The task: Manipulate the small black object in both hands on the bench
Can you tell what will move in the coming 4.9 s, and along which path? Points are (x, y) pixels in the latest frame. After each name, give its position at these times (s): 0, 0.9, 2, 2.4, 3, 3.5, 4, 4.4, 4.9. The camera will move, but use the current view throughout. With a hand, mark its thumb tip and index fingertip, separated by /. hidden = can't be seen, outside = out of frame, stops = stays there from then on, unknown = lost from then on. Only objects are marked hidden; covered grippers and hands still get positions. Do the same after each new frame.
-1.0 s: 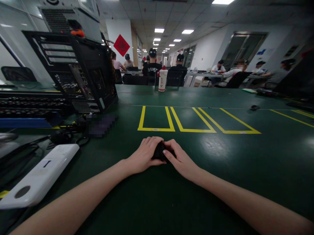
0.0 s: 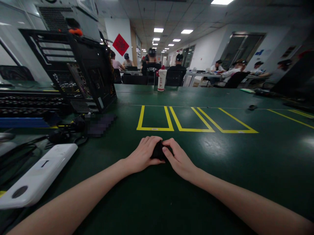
right hand: (164, 149)/(161, 149) (163, 148)/(161, 147) (165, 149)/(163, 148) (164, 154)/(161, 148) (163, 154)/(161, 148) (163, 152)/(161, 148) (163, 150)/(161, 144) (164, 153)/(161, 147) (163, 155)/(161, 148)

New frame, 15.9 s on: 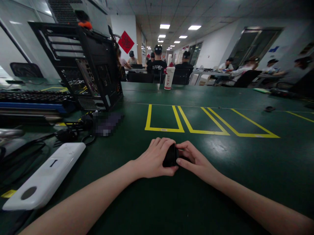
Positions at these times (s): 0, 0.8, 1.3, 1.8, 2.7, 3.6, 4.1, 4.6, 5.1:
right hand: (178, 160)/(176, 149) (178, 157)/(175, 147) (178, 160)/(176, 149) (185, 153)/(183, 143) (178, 157)/(175, 152) (178, 161)/(175, 151) (177, 158)/(174, 150) (178, 156)/(175, 150) (179, 156)/(176, 152)

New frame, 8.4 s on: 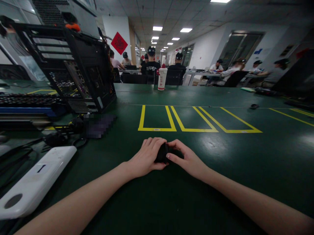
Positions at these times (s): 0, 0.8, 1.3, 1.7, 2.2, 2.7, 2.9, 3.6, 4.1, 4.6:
left hand: (166, 164)/(169, 143) (167, 163)/(168, 141) (166, 165)/(165, 134) (168, 166)/(163, 129) (170, 172)/(161, 146) (167, 165)/(159, 147) (166, 165)/(159, 147) (167, 165)/(160, 147) (169, 167)/(160, 146) (168, 164)/(160, 147)

